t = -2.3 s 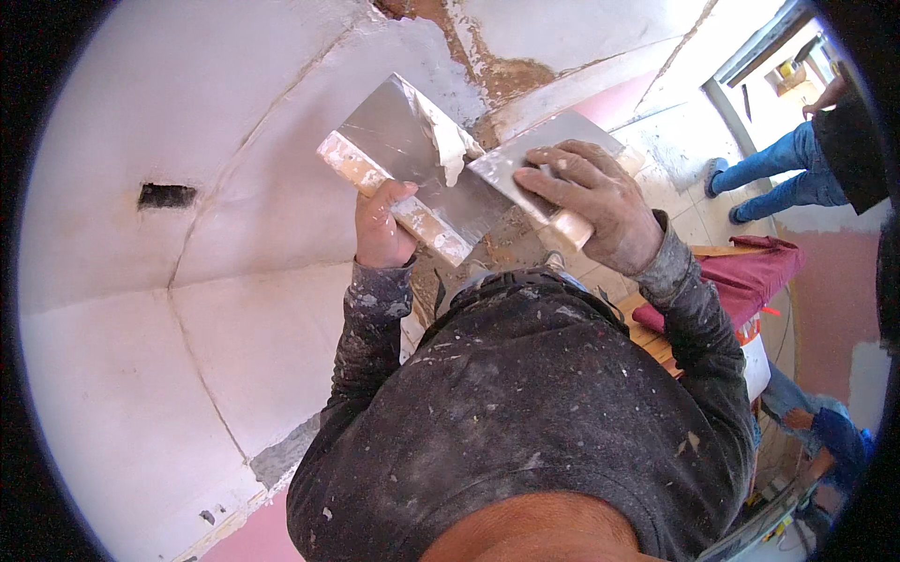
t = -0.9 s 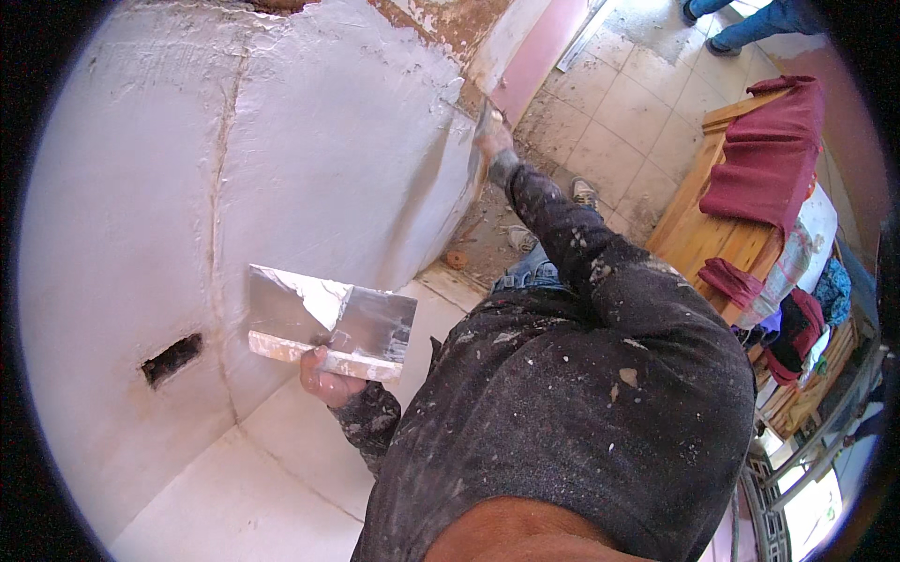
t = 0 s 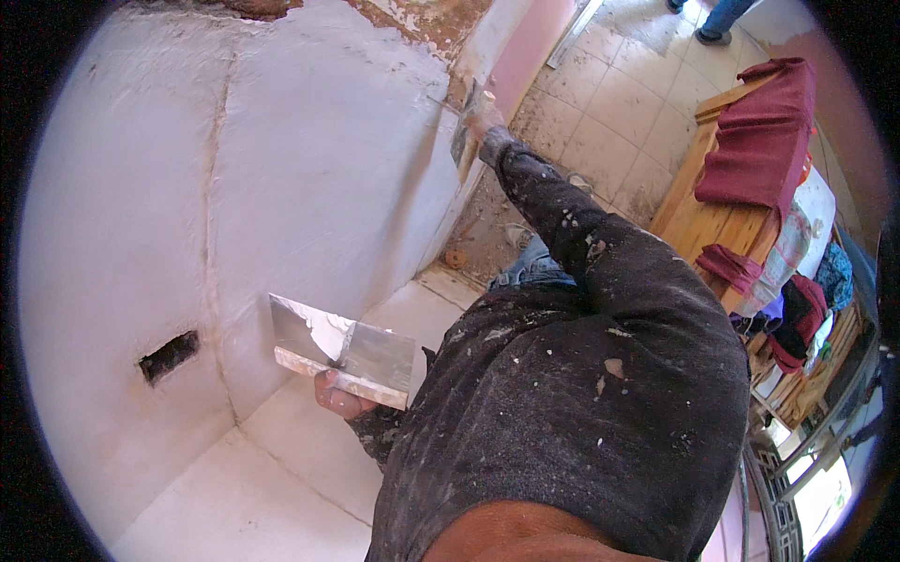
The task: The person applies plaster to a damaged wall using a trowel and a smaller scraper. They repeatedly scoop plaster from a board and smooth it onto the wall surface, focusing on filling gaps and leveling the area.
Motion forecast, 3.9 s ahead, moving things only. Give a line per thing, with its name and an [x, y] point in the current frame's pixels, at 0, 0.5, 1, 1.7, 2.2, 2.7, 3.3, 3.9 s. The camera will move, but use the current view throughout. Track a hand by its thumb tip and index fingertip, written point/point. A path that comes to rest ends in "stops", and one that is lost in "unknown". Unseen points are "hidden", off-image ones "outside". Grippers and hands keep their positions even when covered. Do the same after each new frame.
wide steel plastering trowel with wooden handle: [342, 351] [345, 346] [351, 343] [349, 340] [358, 337] [351, 272] [330, 142] [202, 285]
smaller steel scraper with wooden handle: [461, 115] [459, 118] [379, 131] [453, 111] [422, 102] [342, 215] [501, 44] outside
left hand: [316, 372]/[324, 340] [327, 373]/[321, 328] [335, 370]/[332, 331] [332, 365]/[328, 321] [339, 364]/[336, 326] [323, 275]/[329, 235] [363, 175]/[348, 168] [238, 311]/[226, 315]
right hand: [461, 118]/[467, 112] [439, 114]/[455, 95] [381, 165]/[394, 137] [436, 94]/[440, 89] [408, 93]/[413, 85] [417, 268]/[318, 266] [532, 130]/[422, 100] [317, 42]/outside

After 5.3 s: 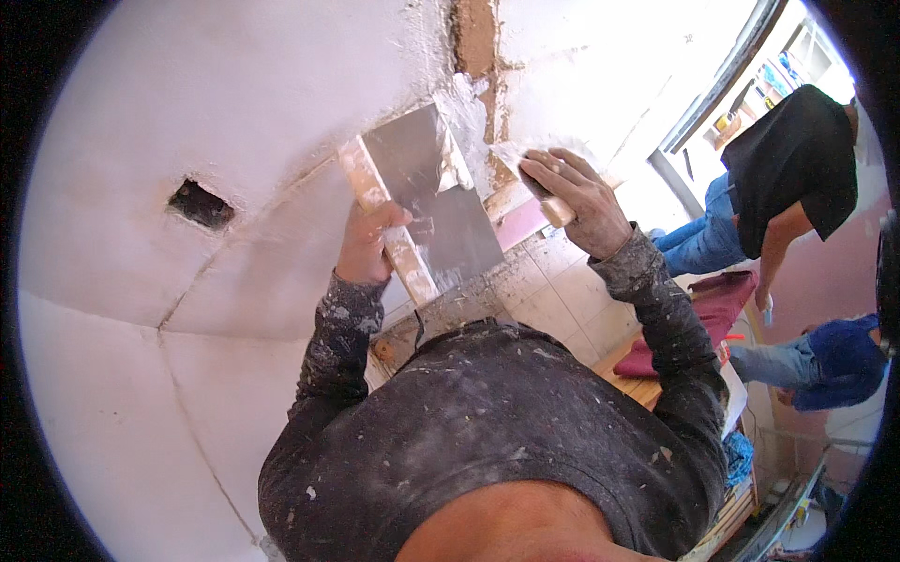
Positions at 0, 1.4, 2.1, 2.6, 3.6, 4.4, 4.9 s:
wide steel plastering trowel with wooden handle: [422, 204] [271, 236] [278, 244] [302, 243] [306, 118] [261, 238] [303, 223]
smaller steel scraper with wooden handle: [532, 180] [490, 110] [497, 93] [461, 166] [468, 204] [427, 145] [430, 164]
left hand: [405, 220]/[405, 210] [268, 269]/[243, 232] [273, 271]/[258, 252] [288, 262]/[289, 249] [310, 161]/[311, 162] [253, 264]/[242, 238] [281, 236]/[290, 216]
right hand: [551, 197]/[529, 160] [481, 130]/[477, 99] [488, 105]/[509, 79] [451, 195]/[445, 155] [458, 220]/[446, 180] [422, 141]/[443, 115] [427, 197]/[418, 152]

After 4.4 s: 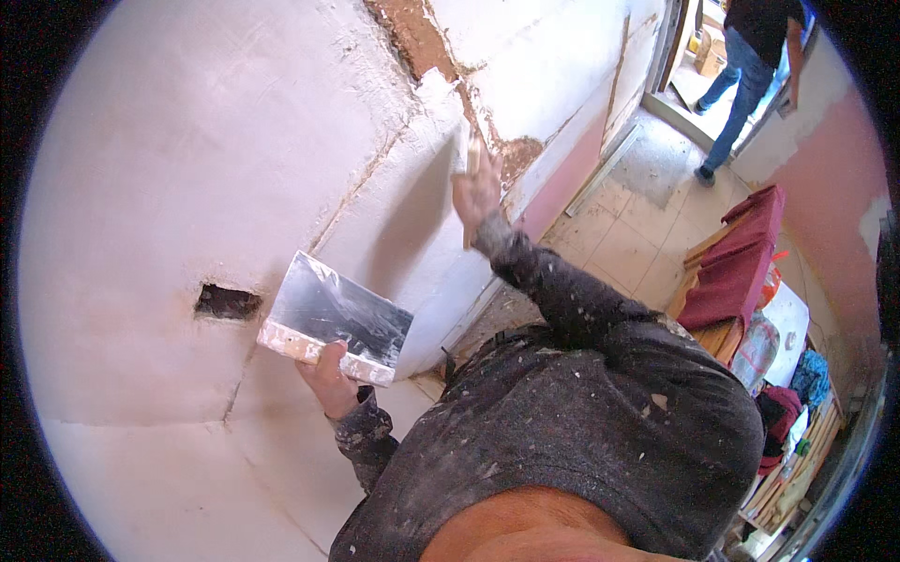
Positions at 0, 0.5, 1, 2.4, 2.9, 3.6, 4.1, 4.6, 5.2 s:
wide steel plastering trowel with wooden handle: [337, 318] [382, 293] [419, 267] [501, 252] [466, 177] [428, 247] [413, 322] [418, 332] [439, 334]
smaller steel scraper with wooden handle: [464, 176] [492, 202] [566, 210] [664, 171] [600, 161] [542, 192] [386, 177] [475, 43] [565, 78]
left hand: [339, 345]/[316, 323] [365, 313]/[364, 289] [400, 285]/[411, 252] [499, 277]/[503, 250] [440, 181]/[440, 159] [432, 271]/[424, 259] [420, 342]/[416, 338] [426, 353]/[420, 349] [452, 353]/[446, 354]
right hand: [458, 173]/[469, 141] [499, 234]/[477, 194] [563, 237]/[540, 220] [716, 165]/[689, 145] [608, 177]/[603, 172] [573, 158]/[551, 159] [407, 208]/[393, 164] [486, 74]/[445, 82] [557, 90]/[550, 66]

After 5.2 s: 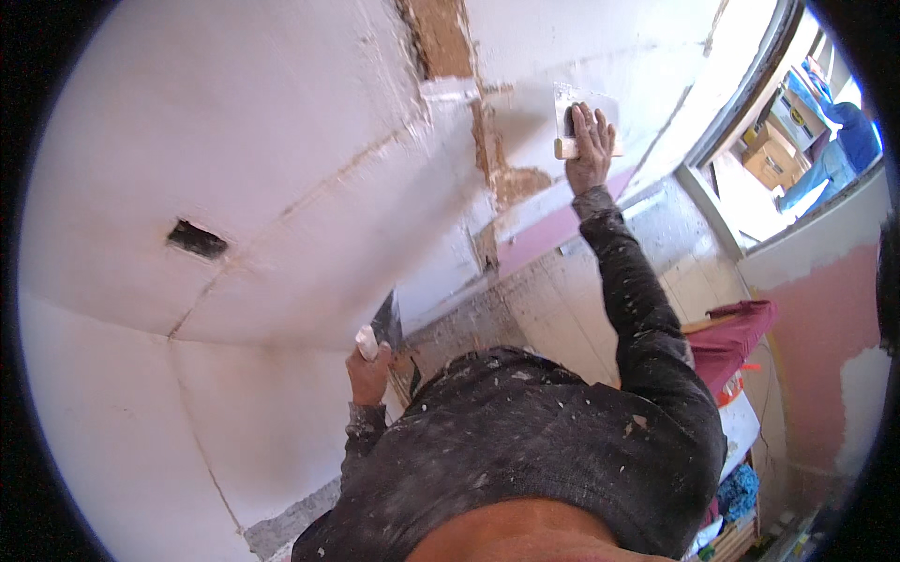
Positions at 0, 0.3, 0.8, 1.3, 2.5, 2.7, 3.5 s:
wide steel plastering trowel with wooden handle: [381, 325] [377, 328] [378, 323] [379, 321] [582, 274] [648, 307] [696, 377]
smaller steel scraper with wooden handle: [585, 124] [562, 187] [582, 205] [549, 186] [658, 330] [682, 360] [718, 428]
left hand: [385, 346]/[381, 345] [381, 349]/[379, 350] [378, 344]/[377, 339] [379, 341]/[378, 337] [543, 234]/[568, 235] [619, 268]/[633, 278] [557, 338]/[559, 340]
right hand: [574, 133]/[573, 107] [559, 200]/[562, 175] [572, 223]/[585, 196] [529, 196]/[541, 165] [687, 338]/[678, 324] [684, 349]/[675, 334] [698, 406]/[709, 414]

